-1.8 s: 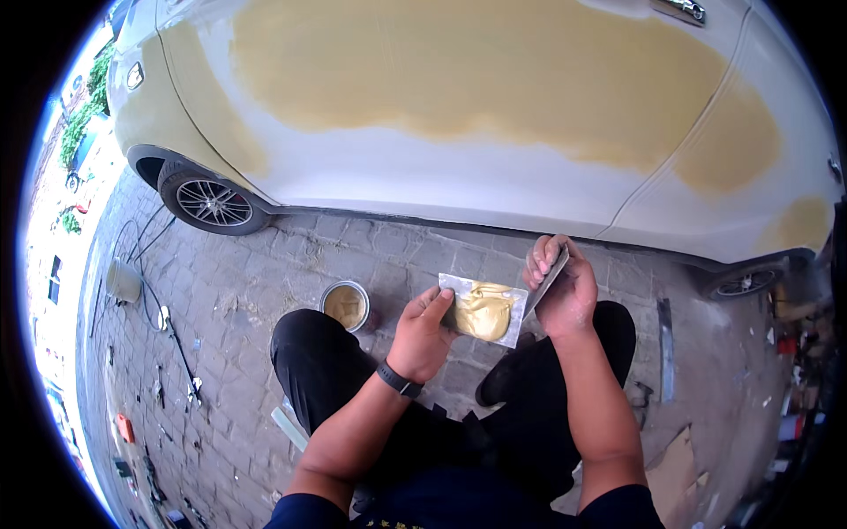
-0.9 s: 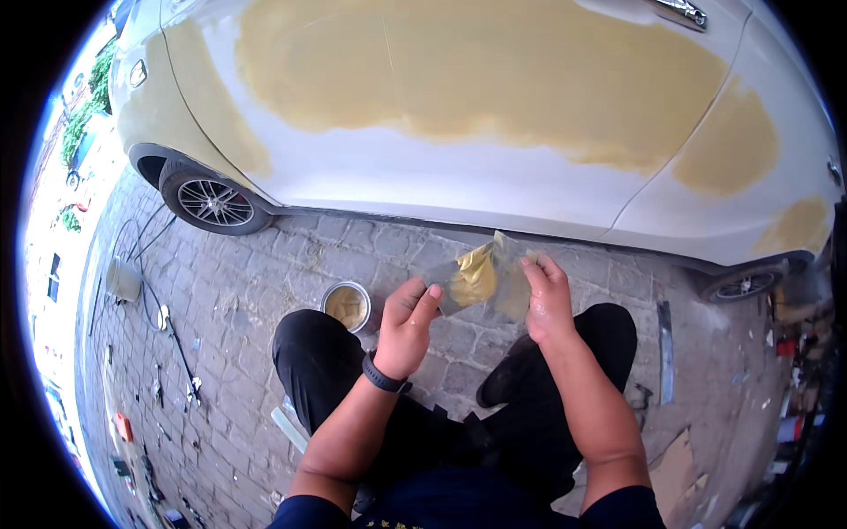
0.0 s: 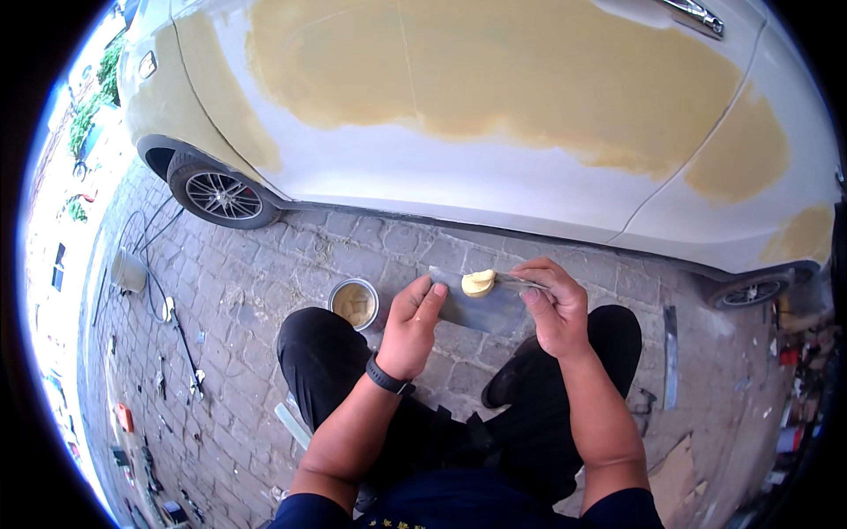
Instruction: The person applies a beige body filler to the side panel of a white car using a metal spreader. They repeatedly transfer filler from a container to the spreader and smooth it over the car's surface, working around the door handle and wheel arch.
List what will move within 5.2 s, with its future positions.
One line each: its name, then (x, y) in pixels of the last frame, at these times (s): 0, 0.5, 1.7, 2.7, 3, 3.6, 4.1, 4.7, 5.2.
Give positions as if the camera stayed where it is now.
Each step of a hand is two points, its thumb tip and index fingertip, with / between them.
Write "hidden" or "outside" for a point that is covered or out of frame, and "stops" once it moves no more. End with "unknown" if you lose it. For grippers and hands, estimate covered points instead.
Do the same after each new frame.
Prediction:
rectangular metal filler spreader: (479, 303) (457, 266) (440, 268) (435, 265) (431, 267) (448, 276) (454, 278) (459, 296) (469, 283)
rectangular metal filler spreader: (508, 279) (534, 262) (539, 260) (476, 273) (472, 275) (478, 277) (481, 272) (516, 289) (509, 280)
left hand: (442, 283)/(450, 300) (425, 275)/(433, 283) (406, 267)/(423, 261) (406, 272)/(425, 268) (405, 276)/(420, 284) (423, 283)/(420, 304) (433, 287)/(429, 305) (424, 280)/(422, 303) (447, 291)/(445, 310)
right hand: (522, 294)/(511, 278) (559, 254)/(549, 247) (561, 250)/(553, 241) (484, 293)/(461, 276) (491, 293)/(464, 276) (499, 294)/(476, 280) (504, 292)/(477, 281) (522, 295)/(505, 281) (517, 268)/(509, 267)

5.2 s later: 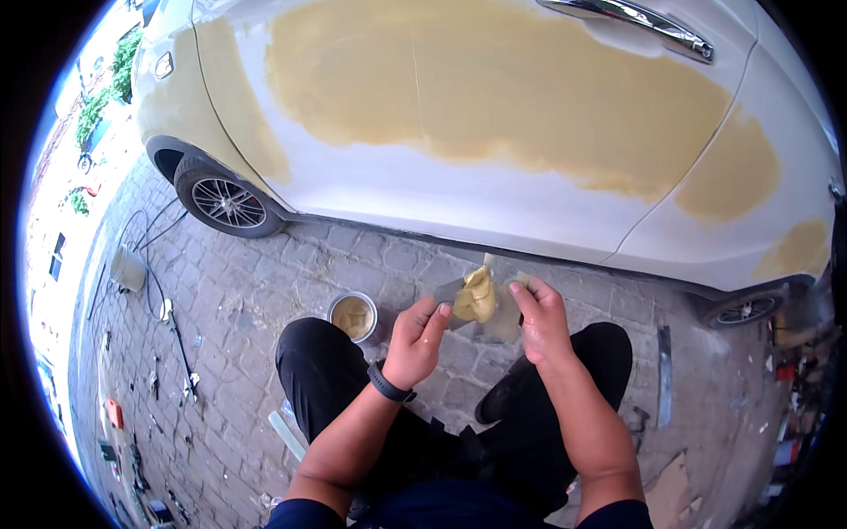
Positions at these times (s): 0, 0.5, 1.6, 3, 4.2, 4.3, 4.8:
rectangular metal filler spreader: (466, 298) (487, 326) (473, 303) (453, 283) (467, 296) (461, 297) (473, 315)
rectangular metal filler spreader: (504, 296) (546, 284) (499, 300) (493, 293) (498, 279) (482, 292) (503, 302)
left hand: (445, 305)/(443, 324) (456, 316)/(451, 332) (467, 323)/(472, 321) (427, 295)/(440, 279) (443, 304)/(450, 303) (441, 306)/(449, 305) (445, 306)/(441, 318)
right hand: (512, 285)/(505, 284) (558, 288)/(551, 275) (513, 284)/(504, 285) (494, 318)/(477, 301) (503, 306)/(484, 293) (498, 310)/(480, 297) (510, 315)/(496, 302)

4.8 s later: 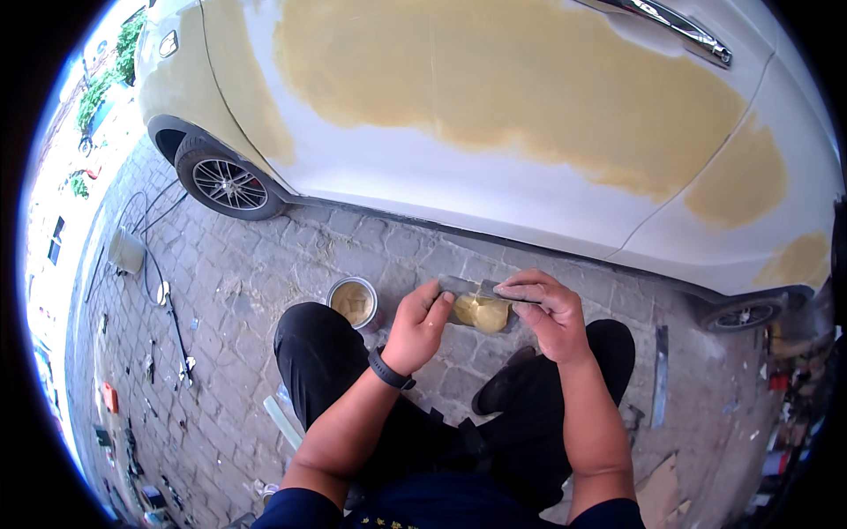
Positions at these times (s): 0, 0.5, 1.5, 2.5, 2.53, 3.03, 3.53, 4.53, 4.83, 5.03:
rectangular metal filler spreader: (476, 305) (465, 280) (459, 301) (292, 198) (289, 206) (257, 204) (266, 196) (248, 204) (249, 201) (253, 208)
rectangular metal filler spreader: (508, 294) (521, 288) (506, 292) (343, 15) (330, 11) (327, 1) (341, 60) (336, 35) (358, 111) (336, 149)
left hand: (449, 295)/(444, 307) (435, 284)/(451, 276) (419, 283)/(429, 295) (272, 222)/(289, 206) (268, 225)/(285, 209) (241, 229)/(258, 216) (250, 222)/(265, 208) (235, 231)/(248, 216) (235, 227)/(249, 215) (240, 225)/(255, 211)
right hand: (515, 307)/(502, 293) (530, 279)/(524, 270) (525, 305)/(517, 294) (362, 18)/(340, 5) (349, 11)/(330, 0) (329, 11)/(319, 2) (327, 80)/(314, 64) (327, 55)/(315, 39) (347, 130)/(335, 113) (348, 160)/(332, 146)

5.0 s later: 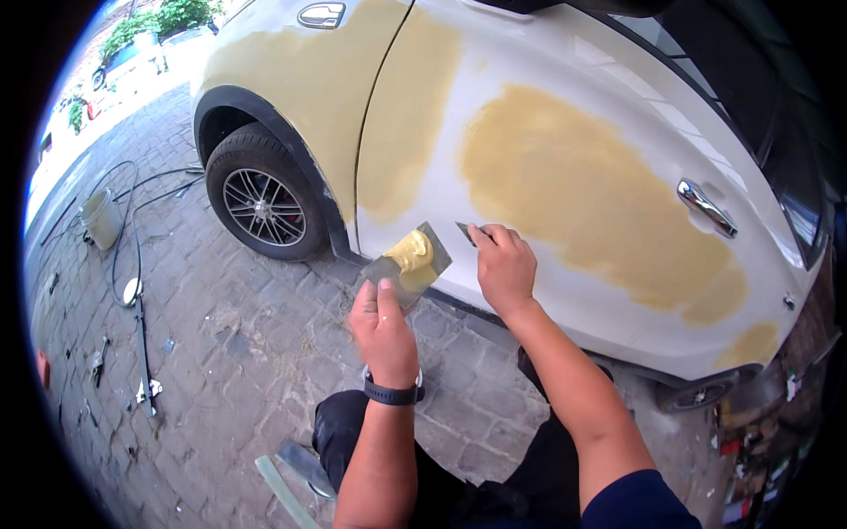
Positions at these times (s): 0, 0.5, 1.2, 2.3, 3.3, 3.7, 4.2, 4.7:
rectangular metal filler spreader: (405, 267) (438, 263) (428, 255) (433, 258) (443, 261) (445, 262) (455, 263) (465, 268)
rectangular metal filler spreader: (474, 235) (466, 298) (540, 163) (546, 202) (535, 242) (591, 205) (543, 135) (631, 186)
left hand: (383, 279)/(399, 270) (412, 273)/(426, 263) (402, 270)/(416, 260) (406, 273)/(419, 261) (415, 273)/(427, 261) (418, 276)/(432, 262) (430, 276)/(443, 262) (443, 278)/(455, 268)
right hand: (483, 250)/(472, 231) (492, 300)/(474, 286) (523, 178)/(518, 155) (531, 214)/(528, 195) (525, 254)/(517, 236) (595, 221)/(584, 202) (544, 157)/(522, 154) (633, 208)/(616, 198)

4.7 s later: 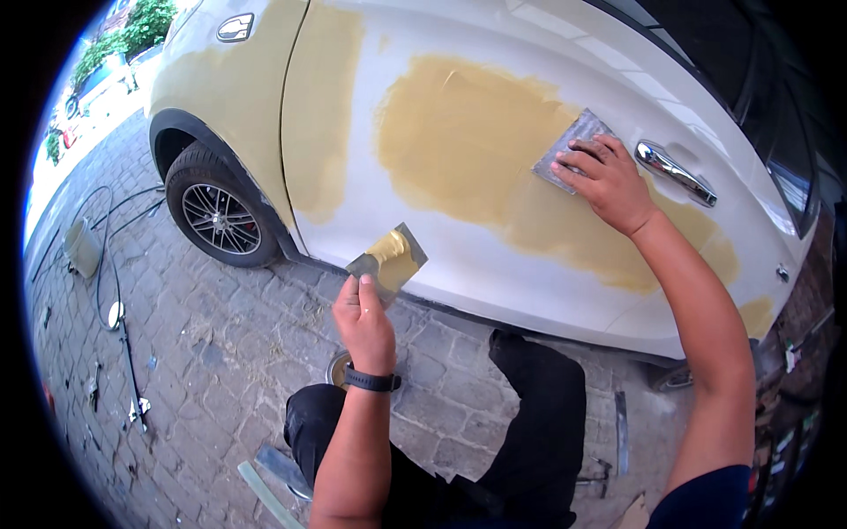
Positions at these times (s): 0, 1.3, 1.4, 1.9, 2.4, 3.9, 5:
rectangular metal filler spreader: (388, 263) (398, 263) (397, 265) (354, 251) (353, 255) (376, 259) (389, 262)
rectangular metal filler spreader: (574, 151) (553, 200) (490, 224) (445, 227) (419, 149) (548, 225) (563, 190)
left hand: (363, 276)/(379, 264) (375, 275)/(389, 261) (376, 277)/(388, 261) (327, 271)/(342, 254) (328, 273)/(344, 259) (348, 276)/(364, 263) (360, 276)/(375, 263)
right hand: (581, 176)/(557, 167) (557, 221)/(535, 212) (508, 245)/(482, 238) (459, 242)/(433, 240) (427, 179)/(412, 173) (546, 253)/(531, 241) (556, 212)/(535, 202)

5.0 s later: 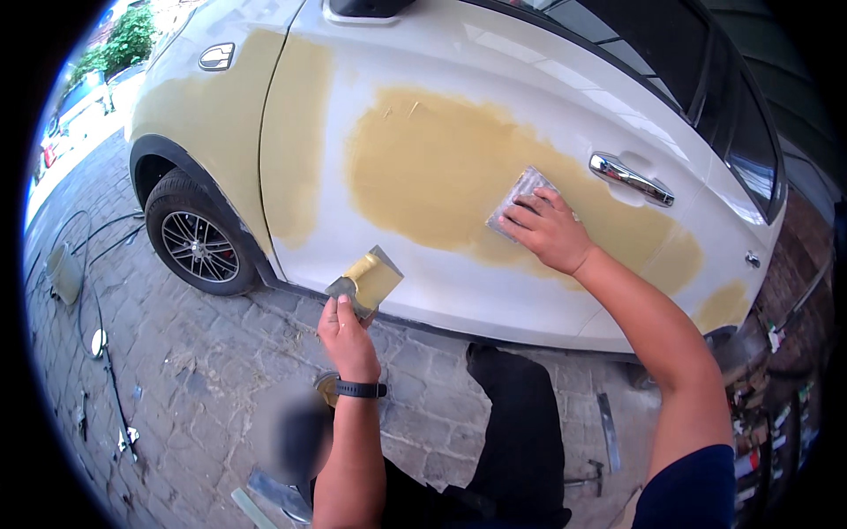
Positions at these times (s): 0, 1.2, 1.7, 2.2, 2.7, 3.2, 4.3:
rectangular metal filler spreader: (365, 282) (389, 298) (422, 309) (388, 286) (394, 287) (400, 289) (396, 294)
rectangular metal filler spreader: (524, 205) (561, 232) (445, 304) (543, 179) (521, 203) (504, 268) (477, 286)
left hand: (338, 296)/(351, 283) (362, 309)/(372, 298) (397, 317)/(409, 306) (357, 300)/(369, 292) (366, 299)/(376, 290) (373, 301)/(382, 293) (370, 305)/(382, 298)
right hand: (519, 226)/(498, 218) (555, 248)/(545, 229) (456, 326)/(448, 301) (545, 200)/(541, 179) (506, 213)/(501, 195) (498, 273)/(493, 257) (469, 296)/(462, 281)

